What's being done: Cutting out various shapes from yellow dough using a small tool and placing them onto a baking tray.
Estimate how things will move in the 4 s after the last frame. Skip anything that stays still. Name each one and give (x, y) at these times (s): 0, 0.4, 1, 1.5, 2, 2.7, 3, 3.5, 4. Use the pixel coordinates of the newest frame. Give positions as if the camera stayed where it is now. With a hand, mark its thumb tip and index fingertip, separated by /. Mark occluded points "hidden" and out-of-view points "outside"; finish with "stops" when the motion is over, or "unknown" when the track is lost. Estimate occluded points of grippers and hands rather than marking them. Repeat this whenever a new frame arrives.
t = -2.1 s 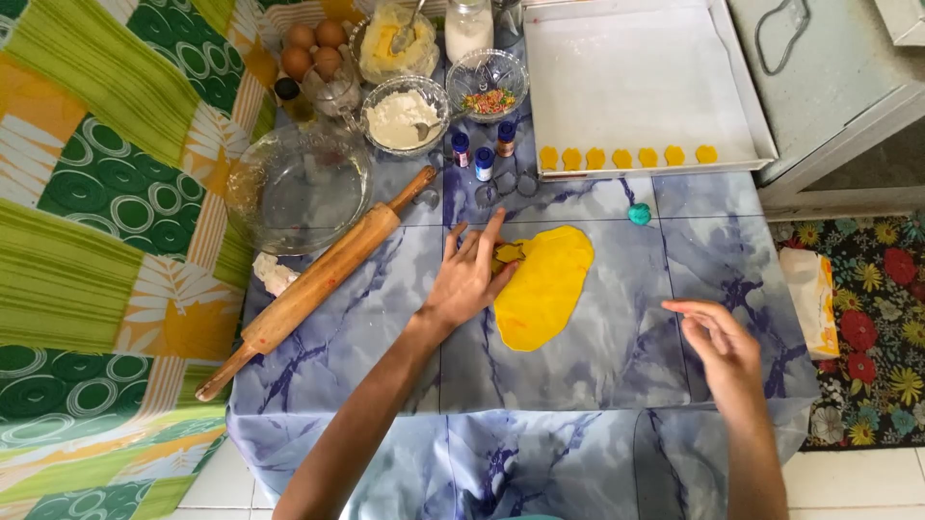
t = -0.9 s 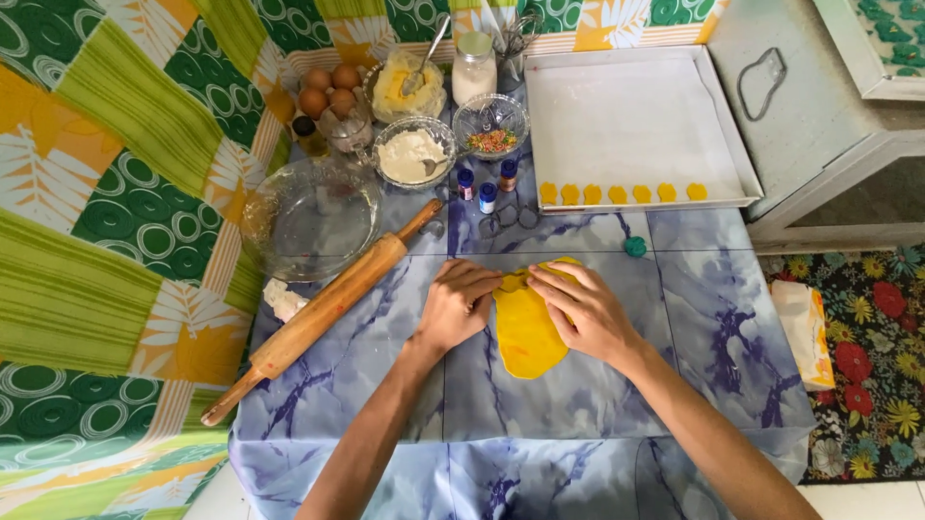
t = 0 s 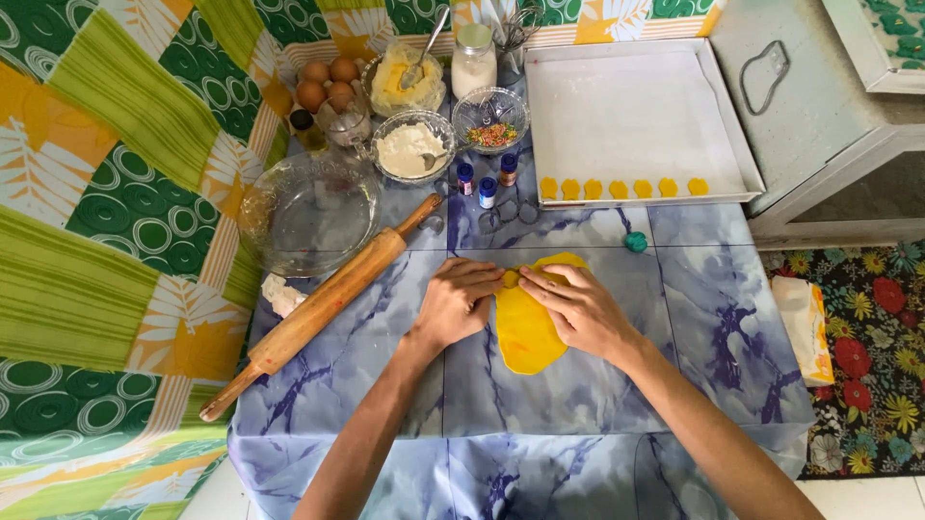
left hand: (482, 290)/(505, 284) (487, 295)/(503, 294) (489, 304)/(507, 286) (494, 310)/(509, 286) (502, 311)/(513, 284) (508, 311)/(513, 286) (511, 310)/(513, 287) stops
right hand: (552, 298)/(516, 282) (546, 304)/(517, 285) (537, 305)/(513, 283) stops

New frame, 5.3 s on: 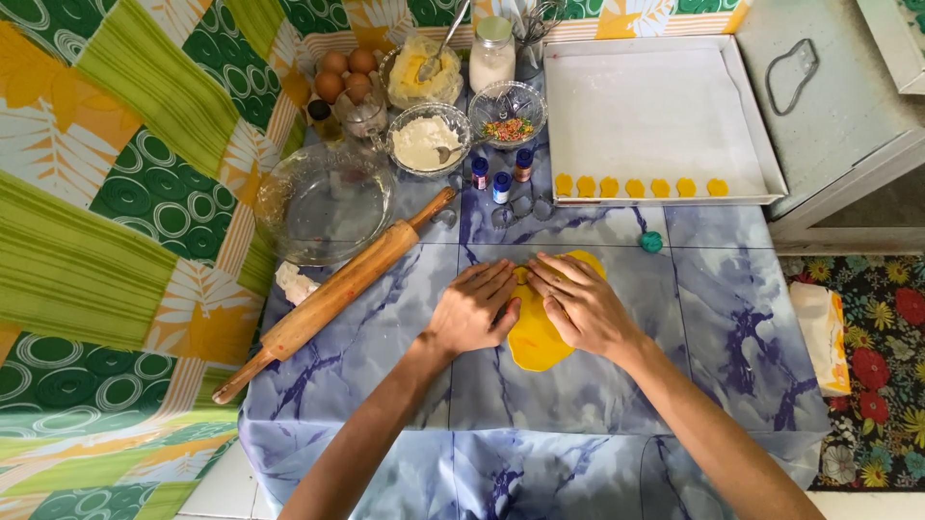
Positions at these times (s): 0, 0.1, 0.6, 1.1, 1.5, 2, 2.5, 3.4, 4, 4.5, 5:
left hand: (520, 299)/(519, 279) (521, 299)/(519, 278) (522, 298)/(520, 280) (523, 299)/(520, 280) (528, 304)/(524, 281) (510, 287)/(517, 267) (497, 276)/(513, 263) (501, 259)/(516, 266) (504, 270)/(517, 267) (514, 275)/(517, 267) (519, 278)/(527, 271)
right hand: (545, 298)/(524, 275) (543, 297)/(523, 276) (545, 296)/(525, 276) (549, 292)/(527, 277) (546, 294)/(526, 278) (553, 281)/(533, 258) (539, 283)/(528, 263) (539, 288)/(528, 268) stops

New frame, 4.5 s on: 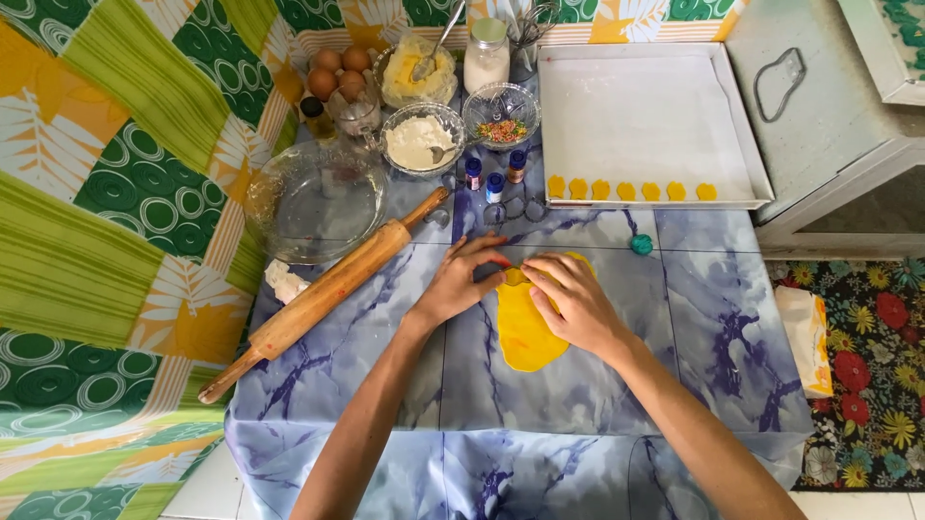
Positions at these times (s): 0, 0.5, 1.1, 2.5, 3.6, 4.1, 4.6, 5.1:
left hand: (506, 275)/(509, 267) (510, 278)/(519, 271) (509, 294)/(519, 283) (499, 270)/(504, 267) (499, 272)/(494, 266) (510, 280)/(503, 267) stops
right hand: (531, 289)/(519, 272) (533, 287)/(519, 273) (544, 298)/(518, 280) (517, 277)/(518, 266) (521, 270)/(518, 261) (532, 263)/(520, 259) stops

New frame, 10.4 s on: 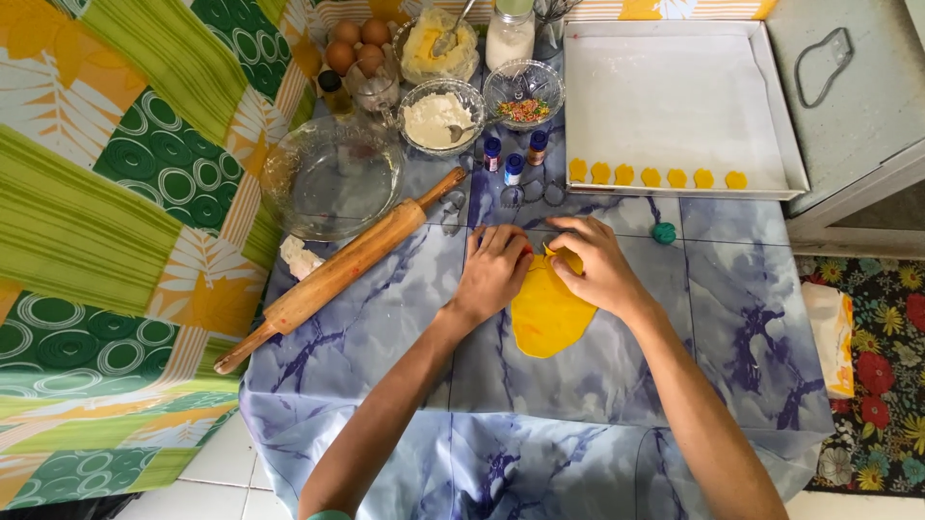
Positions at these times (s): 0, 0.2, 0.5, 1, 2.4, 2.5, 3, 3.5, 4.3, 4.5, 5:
small yellow dough cutout: hidden hidden hidden (529, 257) (508, 293) (507, 293) (509, 292) (510, 293) (511, 291) (512, 288) (519, 275)
left hand: (529, 254)/(526, 251) (530, 254)/(531, 250) (531, 261)/(535, 238) (533, 256)/(534, 234) (516, 267)/(516, 261) (499, 280)/(503, 271) (512, 302)/(503, 280) (510, 296)/(503, 285) (510, 288)/(521, 266) (512, 279)/(519, 251) (498, 236)/(502, 224)
right hand: (553, 260)/(550, 251) (552, 260)/(549, 251) (555, 261)/(551, 251) (553, 261)/(550, 251) (544, 260)/(539, 248) (546, 259)/(540, 246) (551, 254)/(547, 243) (552, 253)/(548, 244) (546, 258)/(540, 248) (536, 267)/(531, 253) (510, 279)/(513, 262)

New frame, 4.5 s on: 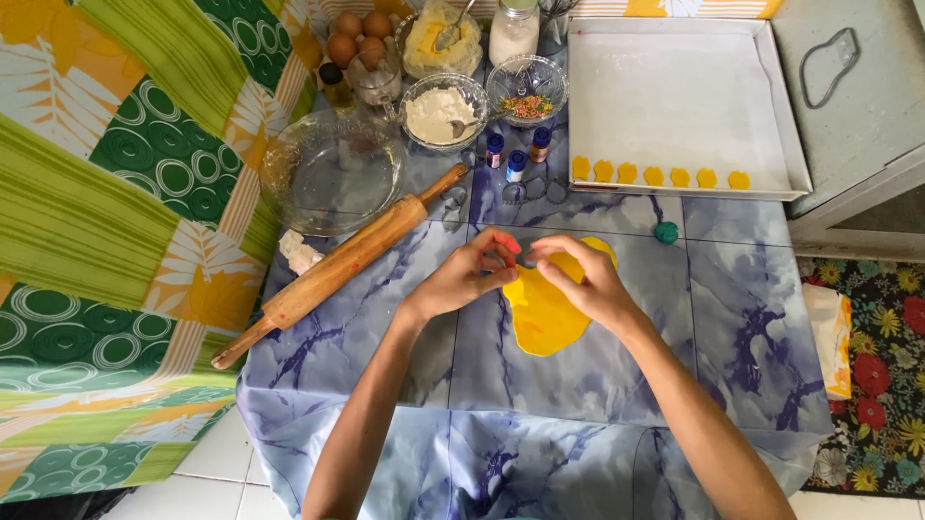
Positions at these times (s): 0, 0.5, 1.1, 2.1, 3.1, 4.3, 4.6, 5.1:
small yellow dough cutout: (513, 286) (521, 273) (531, 258) (615, 195) (769, 175) (763, 181) stops
left hand: (514, 277)/(521, 249) (500, 233)/(504, 221) (530, 265)/(529, 244) (504, 242)/(509, 218) (509, 244)/(507, 217) (493, 235)/(494, 222) (485, 233)/(491, 224) (428, 207)/(432, 204)
right hand: (538, 266)/(533, 251) (511, 277)/(514, 260) (539, 256)/(540, 232) (619, 206)/(625, 198) (790, 157)/(772, 178) (734, 198)/(726, 190) (663, 210)/(654, 206) (653, 219)/(645, 222)

